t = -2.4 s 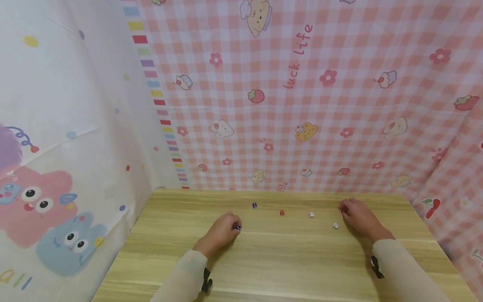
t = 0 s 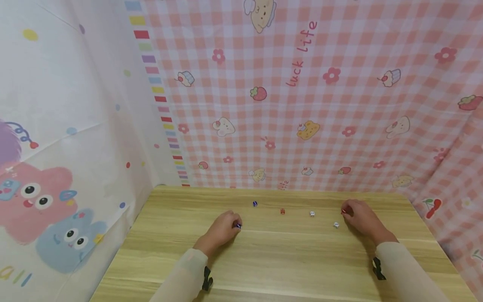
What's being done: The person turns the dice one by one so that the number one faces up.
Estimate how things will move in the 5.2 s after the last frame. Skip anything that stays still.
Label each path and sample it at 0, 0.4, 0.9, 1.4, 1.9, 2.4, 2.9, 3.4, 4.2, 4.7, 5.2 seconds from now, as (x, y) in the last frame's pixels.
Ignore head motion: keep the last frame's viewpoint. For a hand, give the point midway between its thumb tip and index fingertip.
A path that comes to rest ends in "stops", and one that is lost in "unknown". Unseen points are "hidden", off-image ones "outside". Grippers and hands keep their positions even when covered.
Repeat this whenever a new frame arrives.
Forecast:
red die: (344, 211) (345, 211) (343, 212) (344, 212) (343, 213) (343, 213) (343, 213) (337, 211) (311, 223) (296, 230) (284, 234)
right hand: (336, 210) (337, 210) (336, 210) (336, 210) (336, 211) (336, 211) (335, 212) (329, 211) (304, 222) (290, 229) (280, 232)

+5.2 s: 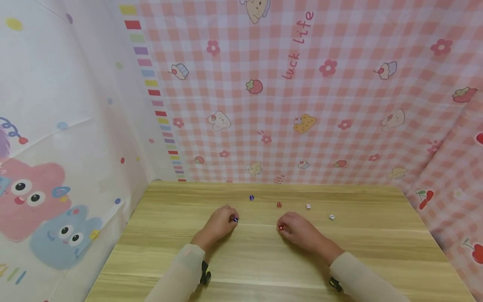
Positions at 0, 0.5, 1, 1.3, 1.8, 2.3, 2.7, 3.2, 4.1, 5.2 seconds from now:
right hand: (276, 226) (272, 230) (271, 230) (272, 228) (282, 217) (305, 210) (320, 208) (324, 212) stops

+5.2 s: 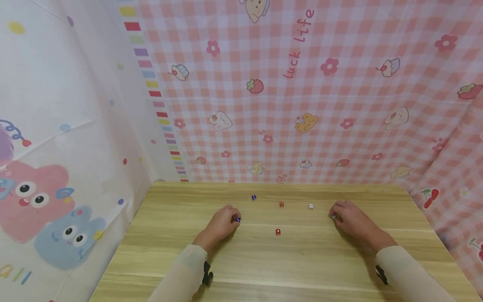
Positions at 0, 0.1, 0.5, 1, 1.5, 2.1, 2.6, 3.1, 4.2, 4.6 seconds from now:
white die: (333, 216) (334, 216) (334, 216) (334, 216) (335, 217) (334, 217) (335, 216) (335, 216) (334, 216) (324, 222)
right hand: (327, 214) (327, 214) (326, 214) (327, 214) (327, 214) (327, 215) (328, 214) (328, 215) (327, 215) (318, 220)

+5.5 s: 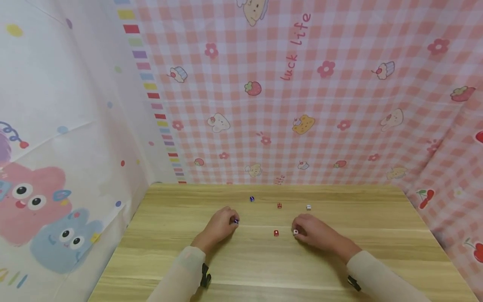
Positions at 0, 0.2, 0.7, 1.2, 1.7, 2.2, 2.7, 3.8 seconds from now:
right hand: (291, 229) (289, 231) (289, 231) (291, 226) (304, 208) stops

